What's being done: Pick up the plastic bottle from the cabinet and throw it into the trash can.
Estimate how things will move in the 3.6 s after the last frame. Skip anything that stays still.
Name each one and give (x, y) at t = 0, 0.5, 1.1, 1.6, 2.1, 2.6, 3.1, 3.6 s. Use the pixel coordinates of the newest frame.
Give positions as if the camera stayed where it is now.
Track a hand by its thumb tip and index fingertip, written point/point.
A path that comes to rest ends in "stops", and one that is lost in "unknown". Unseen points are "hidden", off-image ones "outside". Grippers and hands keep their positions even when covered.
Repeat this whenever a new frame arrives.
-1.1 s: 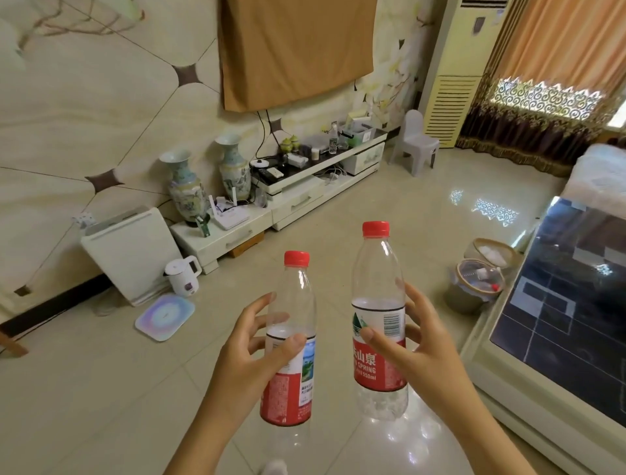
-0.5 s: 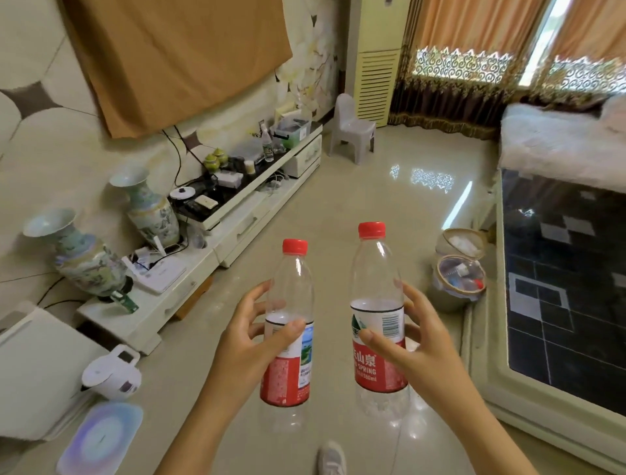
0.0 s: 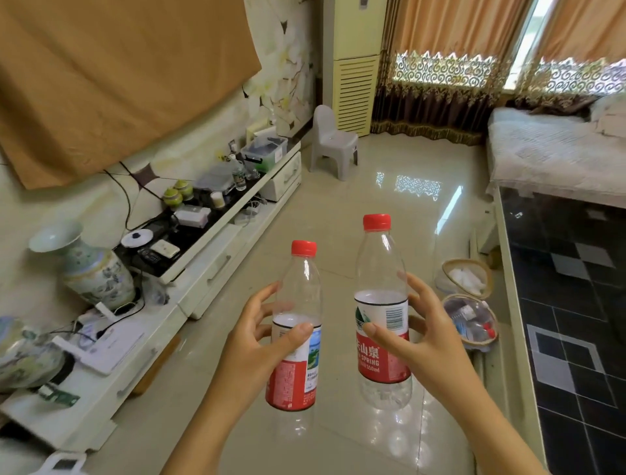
clear plastic bottle with red cap and red-white label: (296, 340) (345, 191) (399, 140) (450, 141) (499, 207) (487, 285) (475, 305) (475, 312)
clear plastic bottle with red cap and red-white label: (381, 313) (391, 188) (434, 145) (474, 153) (508, 225) (492, 300) (477, 322) (477, 327)
left hand: (307, 331)/(282, 281) (352, 182)/(343, 167) (406, 133)/(404, 127) (456, 138)/(459, 134) (504, 206)/(510, 206) (488, 287)/(495, 285) (473, 307)/(483, 304) (466, 313)/(484, 314)
right hand: (373, 331)/(399, 268) (382, 190)/(408, 169) (427, 145)/(451, 136) (465, 151)/(489, 153) (497, 221)/(521, 230) (482, 293)/(498, 307) (468, 314)/(487, 328) (469, 320)/(485, 332)

